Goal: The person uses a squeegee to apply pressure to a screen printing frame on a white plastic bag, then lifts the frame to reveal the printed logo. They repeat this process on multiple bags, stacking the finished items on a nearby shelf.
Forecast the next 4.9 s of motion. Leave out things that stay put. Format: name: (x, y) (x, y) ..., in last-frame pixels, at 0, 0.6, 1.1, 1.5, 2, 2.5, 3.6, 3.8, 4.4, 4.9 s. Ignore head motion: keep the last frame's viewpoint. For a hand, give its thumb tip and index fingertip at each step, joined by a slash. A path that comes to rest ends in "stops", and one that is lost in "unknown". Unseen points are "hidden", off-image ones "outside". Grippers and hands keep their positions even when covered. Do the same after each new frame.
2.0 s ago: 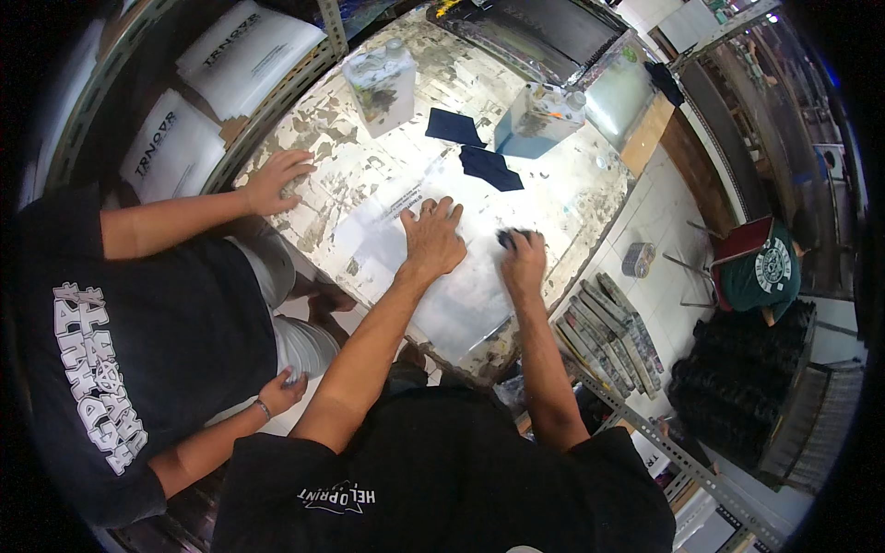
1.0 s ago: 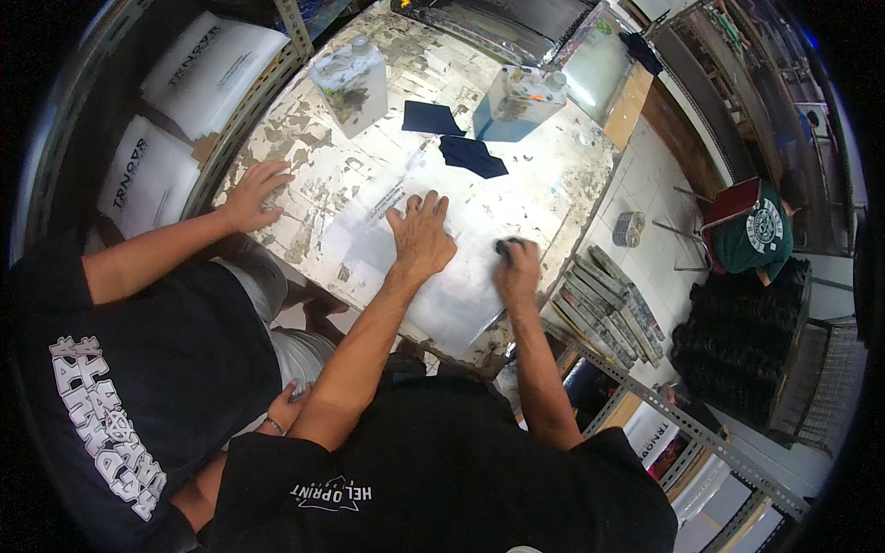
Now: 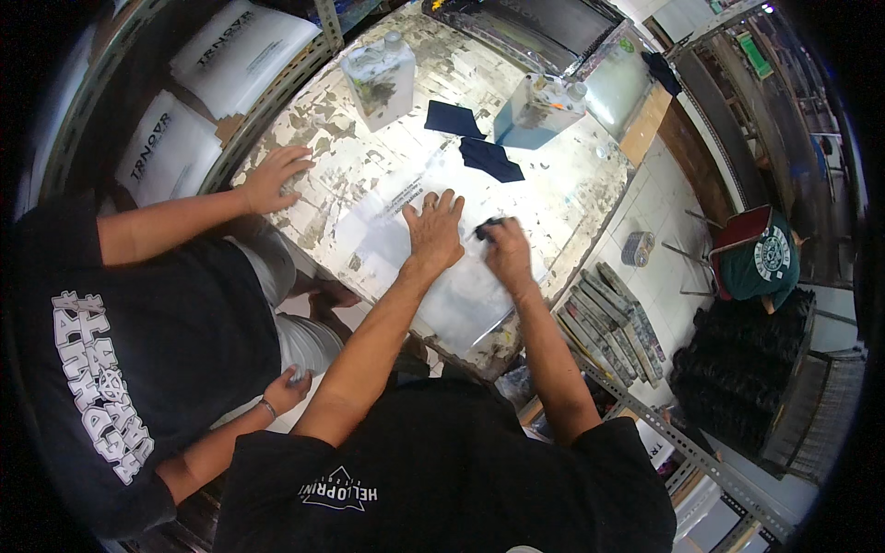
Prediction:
dark wadded cleaning rag: (488, 229) (504, 273) (474, 285) (448, 294) (434, 273) (441, 259) (424, 286) (489, 229) (522, 251) (491, 277)
left hand: (450, 240)/(460, 201) (444, 337)/(406, 291) (449, 342)/(402, 287) (451, 342)/(400, 286) (451, 343)/(400, 286) (452, 343)/(399, 286) (444, 338)/(388, 284) unknown
right hand: (496, 242)/(487, 231) (512, 283)/(507, 267) (483, 291)/(471, 284) (464, 290)/(453, 287) (450, 275)/(440, 271) (449, 267)/(440, 264) (436, 289)/(428, 285) (487, 243)/(484, 236) (521, 258)/(516, 254) (494, 286)/(487, 281)

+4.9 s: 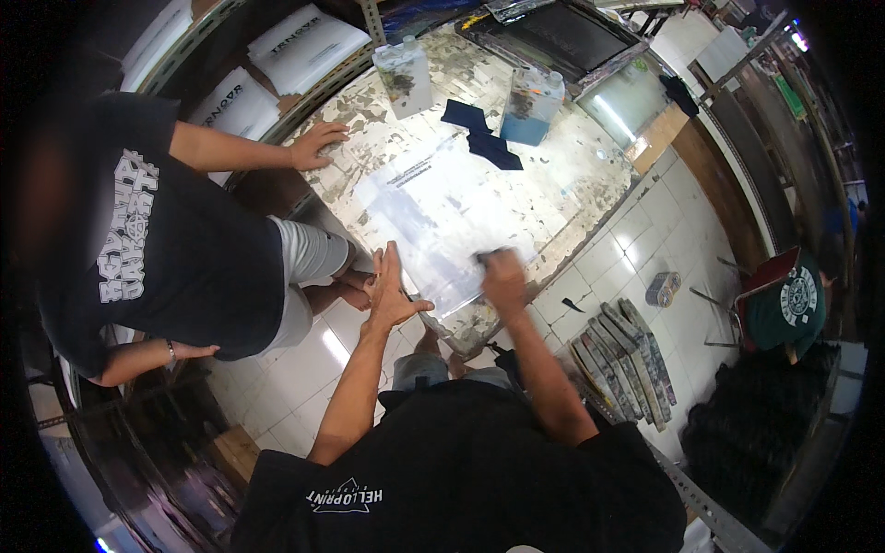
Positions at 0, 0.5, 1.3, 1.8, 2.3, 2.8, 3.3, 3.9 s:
dark wadded cleaning rag: (484, 257) (563, 235) (538, 210) (561, 287) (576, 283) (581, 295) (581, 308) (490, 450)
translucent plastic bag with small print: (442, 225) (442, 225) (442, 225) (439, 217) (336, 133) (327, 79) (317, 62) hidden
left hand: (431, 309)/(390, 244) (425, 296)/(389, 236) (398, 255)/(382, 206) (379, 201)/(377, 187) (303, 136)/(302, 134) (293, 75)/(292, 75) (282, 61)/(267, 55) (469, 293)/(484, 246)
right hand: (486, 267)/(479, 261) (558, 243)/(560, 232) (539, 220)/(541, 211) (563, 292)/(568, 285) (575, 290)/(582, 284) (579, 298)/(585, 294) (579, 314)/(587, 311) (484, 449)/(492, 450)

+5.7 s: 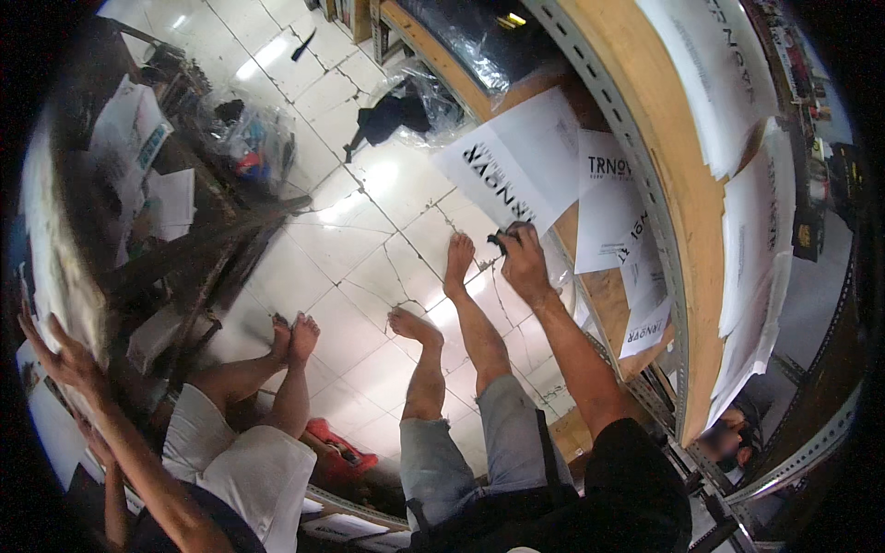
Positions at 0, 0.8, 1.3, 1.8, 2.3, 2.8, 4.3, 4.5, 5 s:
dark wadded cleaning rag: (499, 241) hidden hidden (73, 136) (57, 186) (56, 167) hidden hidden hidden
translucent plastic bag with TRNOVR logo: (514, 163) (106, 258) (94, 294) (96, 300) stops

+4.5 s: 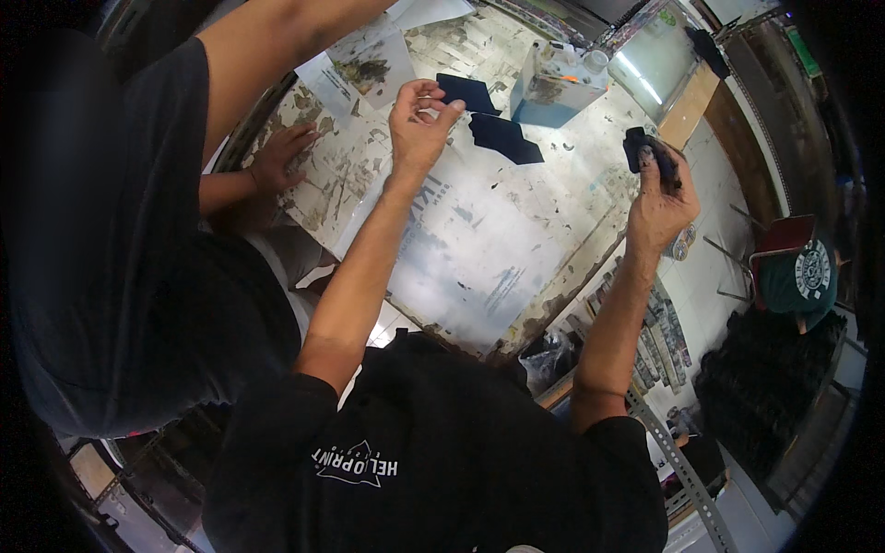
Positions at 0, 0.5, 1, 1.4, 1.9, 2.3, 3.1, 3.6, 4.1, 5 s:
dark wadded cleaning rag: (646, 153) (583, 207) (605, 174) (611, 63) (633, 143) (622, 154) (648, 103) (584, 246) (463, 275) (471, 274)
plastic jug of blue liquid: (559, 86) (559, 86) (559, 86) (558, 85) (541, 101) (543, 109) (584, 98) stops
left hand: (458, 106)/(431, 85) (380, 83)/(321, 74) (471, 115)/(388, 88) (566, 106)/(542, 64) (584, 128)/(586, 96) (577, 126)/(584, 104) (569, 125)/(528, 54) (448, 314)/(407, 278) (469, 324)/(416, 276) (469, 323)/(419, 276)
right hand: (640, 153)/(646, 144) (582, 210)/(585, 196) (602, 175)/(609, 164) (613, 72)/(610, 52) (622, 142)/(627, 129) (612, 152)/(618, 141) (642, 102)/(644, 91) (580, 251)/(582, 238) (474, 281)/(465, 269) (483, 279)/(471, 269)

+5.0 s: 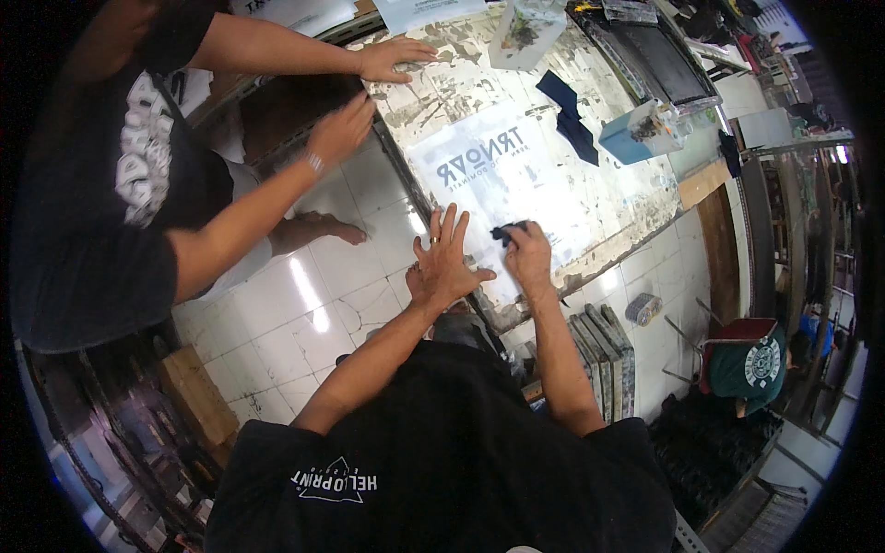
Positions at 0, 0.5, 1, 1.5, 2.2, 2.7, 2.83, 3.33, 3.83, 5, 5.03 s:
dark wadded cleaning rag: (507, 232) (508, 242) (522, 232) (572, 197) (618, 77) (603, 91) (593, 103) (593, 95) (586, 154) (510, 249) (513, 244)
stained white plastic jug: (527, 33) (527, 33) (527, 33) (527, 33) (550, 55) (547, 58) (523, 44) stops
left hand: (489, 276)/(463, 214) (490, 278)/(464, 214) (491, 276)/(464, 216) (496, 187)/(467, 137) (538, 75)/(530, 38) (542, 82)/(546, 44) (542, 78)/(559, 48) (539, 74)/(550, 42) (519, 56)/(491, 19) (491, 270)/(472, 216) (491, 269)/(472, 215)
right hand: (516, 241)/(510, 227) (519, 248)/(513, 235) (523, 245)/(520, 232) (565, 193)/(569, 185) (612, 76)/(622, 68) (601, 98)/(606, 85) (586, 108)/(590, 100) (584, 97)/(588, 94) (577, 158)/(581, 150) (515, 248)/(510, 235) (517, 242)/(513, 229)

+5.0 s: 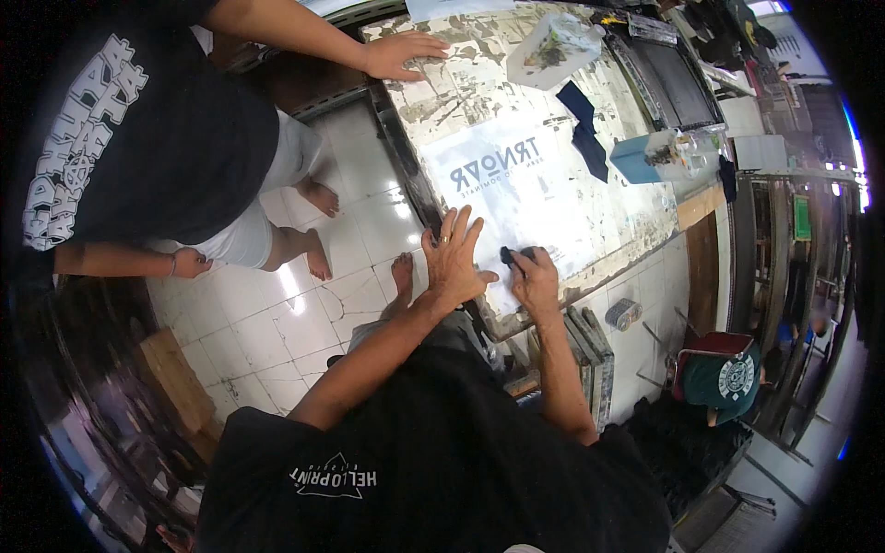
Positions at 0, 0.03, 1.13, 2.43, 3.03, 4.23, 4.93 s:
dark wadded cleaning rag: (513, 257) (515, 252) (514, 266) (555, 349) (509, 274) (468, 295) (301, 442)
left hand: (493, 277)/(478, 221) (492, 276)/(478, 220) (491, 279)/(476, 220) (440, 176)/(437, 139) (429, 176)/(435, 141) (429, 238)/(441, 204) (360, 320)/(359, 302)
right hand: (518, 256)/(514, 243) (520, 250)/(517, 237) (524, 269)/(522, 255) (550, 351)/(557, 342) (505, 277)/(515, 269) (462, 306)/(464, 293) (304, 439)/(298, 439)

